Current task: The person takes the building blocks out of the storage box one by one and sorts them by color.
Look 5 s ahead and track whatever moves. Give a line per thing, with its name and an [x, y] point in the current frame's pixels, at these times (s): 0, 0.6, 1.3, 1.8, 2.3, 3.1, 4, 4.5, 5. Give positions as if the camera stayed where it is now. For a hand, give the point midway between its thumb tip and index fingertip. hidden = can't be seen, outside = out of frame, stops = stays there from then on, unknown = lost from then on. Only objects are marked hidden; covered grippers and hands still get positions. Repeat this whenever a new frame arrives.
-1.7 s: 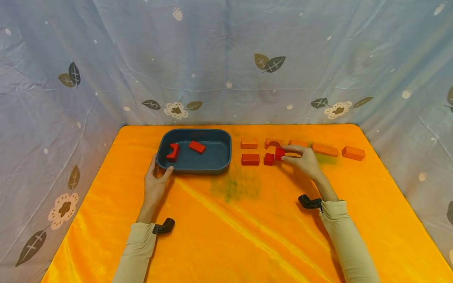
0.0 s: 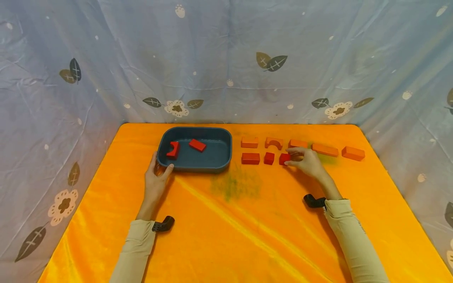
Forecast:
flat red rectangular block: [197, 145] [197, 145] [197, 145] [197, 145] [196, 144] [200, 144] [213, 141] [229, 141] [254, 137]
right hand: [288, 156] [269, 145] [222, 143] [207, 142] [201, 146] [202, 141] [217, 136] [235, 136] [263, 133]

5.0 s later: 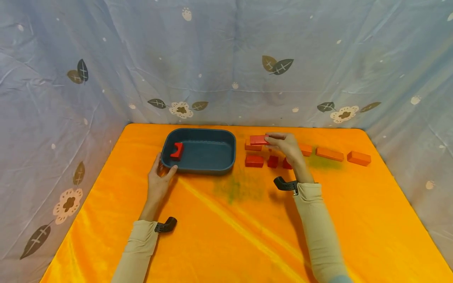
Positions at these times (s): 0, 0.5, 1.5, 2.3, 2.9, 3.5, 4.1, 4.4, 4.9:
flat red rectangular block: [259, 140] [291, 148] [308, 164] stops
right hand: [268, 136] [301, 146] [319, 161] [317, 163] [297, 153] [238, 145] [198, 148] [187, 149] [176, 147]

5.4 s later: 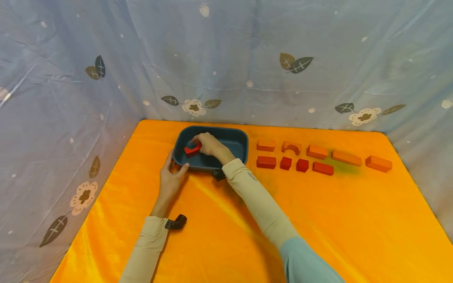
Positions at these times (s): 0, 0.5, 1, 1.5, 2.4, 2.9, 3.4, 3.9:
red arch block: [193, 148] [195, 148] [204, 148] [219, 147] [244, 142] [253, 140] [272, 141] [299, 150]
right hand: [196, 146] [199, 144] [209, 144] [225, 142] [252, 136] [263, 135] [282, 138] [310, 147]

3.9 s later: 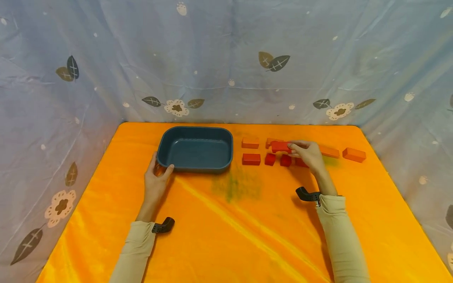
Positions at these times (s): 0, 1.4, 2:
red arch block: [281, 146] [331, 162] hidden
right hand: [291, 143] [343, 160] unknown

